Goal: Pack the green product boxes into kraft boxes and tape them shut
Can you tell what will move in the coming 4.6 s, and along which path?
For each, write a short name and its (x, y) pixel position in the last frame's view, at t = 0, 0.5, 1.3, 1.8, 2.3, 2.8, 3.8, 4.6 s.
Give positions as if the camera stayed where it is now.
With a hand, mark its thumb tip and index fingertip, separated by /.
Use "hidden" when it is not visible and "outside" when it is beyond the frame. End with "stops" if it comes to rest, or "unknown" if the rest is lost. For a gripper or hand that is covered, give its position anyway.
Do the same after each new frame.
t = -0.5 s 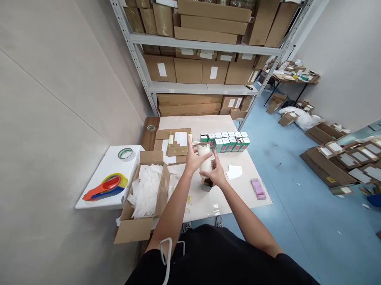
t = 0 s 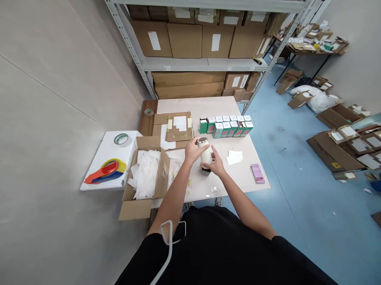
white jar with metal lid: (205, 153) (206, 161) (207, 168) hidden hidden hidden hidden hidden
green and white product box: (205, 170) (207, 169) (207, 169) (207, 170) (207, 169) (204, 168) (195, 157) (195, 157)
left hand: (208, 146)/(201, 136) (209, 160)/(202, 149) (201, 164)/(198, 160) (204, 170)/(206, 165) (206, 173)/(208, 168) (201, 172)/(203, 163) (155, 161)/(151, 153) (73, 201)/(67, 195)
right hand: (204, 163)/(212, 146) (210, 167)/(212, 170) (213, 168)/(214, 169) (211, 173)/(212, 168) (212, 176)/(211, 169) (208, 173)/(205, 164) (178, 166)/(174, 167) (120, 176)/(118, 174)

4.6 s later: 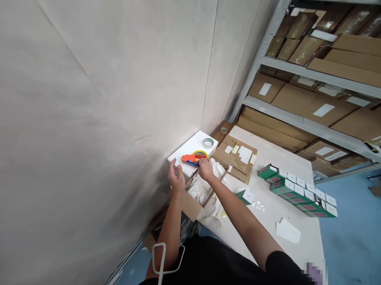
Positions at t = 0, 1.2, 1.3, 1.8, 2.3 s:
orange and blue tape dispenser: (195, 159) (298, 233) (297, 240) (301, 265) outside
left hand: (179, 165)/(176, 159) (292, 194)/(287, 185) (299, 200)/(293, 190) (321, 220)/(313, 207) (317, 219)/(308, 206)
right hand: (196, 166)/(195, 163) (289, 239)/(288, 235) (289, 247)/(287, 243) (293, 265)/(293, 259) (310, 240)/(310, 229)

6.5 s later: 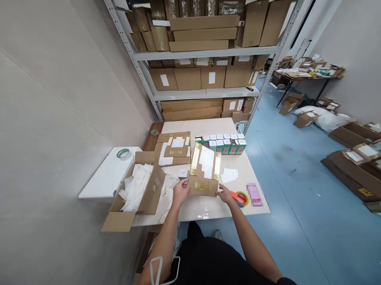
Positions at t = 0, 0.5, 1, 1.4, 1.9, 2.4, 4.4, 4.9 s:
orange and blue tape dispenser: (239, 198) (239, 198) (239, 198) (239, 198) (239, 198) (239, 198) (246, 196) (241, 183)
small kraft box with white labels: (204, 170) (210, 182) (215, 190) (206, 187) (208, 191) (208, 190) (208, 192) (212, 192)
left hand: (190, 186)/(191, 179) (213, 189)/(210, 186) (197, 172)/(193, 169) (193, 185)/(187, 174) (202, 188)/(197, 180) (198, 185)/(197, 182) (200, 186)/(196, 184) (204, 187)/(200, 186)
right hand: (215, 193)/(216, 186) (217, 199)/(215, 191) (233, 192)/(230, 190) (221, 195)/(220, 187) (217, 202)/(219, 192) (217, 196)/(220, 193) (246, 206)/(245, 200) (241, 191)/(244, 188)

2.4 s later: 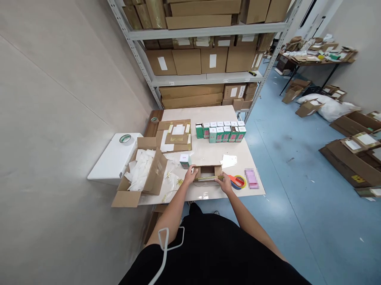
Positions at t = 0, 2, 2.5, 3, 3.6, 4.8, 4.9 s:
orange and blue tape dispenser: (237, 182) (243, 179) (239, 166) (210, 171) (211, 171) (208, 168) (208, 168)
right hand: (215, 179)/(219, 176) (242, 188)/(242, 183) (239, 174)/(241, 172) (214, 178)/(216, 178) (213, 179)/(216, 177) (213, 168)/(215, 168) (213, 168)/(215, 168)

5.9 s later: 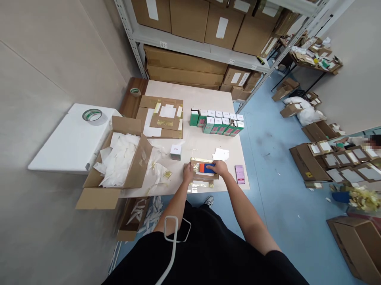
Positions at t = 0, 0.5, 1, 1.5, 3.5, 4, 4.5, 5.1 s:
orange and blue tape dispenser: (207, 168) (222, 170) (234, 173) (224, 173) (227, 177) stops
small kraft box with white labels: (202, 172) (203, 172) (204, 171) (205, 170) (206, 161) (208, 160) (209, 161) (214, 162)
left hand: (192, 165)/(191, 162) (194, 165)/(192, 164) (193, 165)/(192, 164) (193, 165)/(192, 165) (187, 157)/(186, 155) (195, 159)/(197, 156) (202, 175)/(199, 169) (201, 177)/(203, 176)
right hand: (207, 166)/(212, 166) (222, 168)/(228, 169) (233, 172)/(239, 173) (224, 172)/(226, 173) (225, 166)/(223, 163) (219, 164)/(220, 159) (214, 173)/(218, 164) (217, 165)/(214, 155)

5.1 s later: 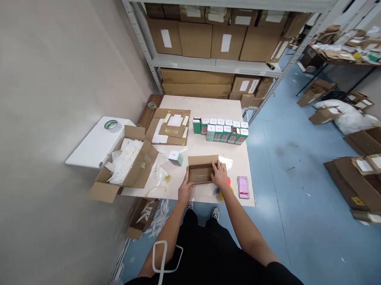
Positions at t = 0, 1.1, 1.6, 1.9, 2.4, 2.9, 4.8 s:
small kraft box with white labels: (202, 170) (180, 182) (161, 190) (156, 194) (160, 189) (167, 185) (204, 175)
piece of white packing foam: hidden hidden hidden hidden (120, 171) (154, 176) (201, 175)
left hand: (193, 184)/(196, 184) (172, 192)/(175, 192) (155, 203)/(158, 201) (151, 205)/(154, 204) (153, 203)/(157, 201) (159, 199)/(162, 197) (185, 179)/(186, 179)
right hand: (213, 174)/(211, 163) (171, 166)/(171, 158) (128, 177)/(122, 180) (132, 184)/(131, 185) (115, 176)/(110, 175) (153, 174)/(146, 175) (189, 184)/(189, 183)

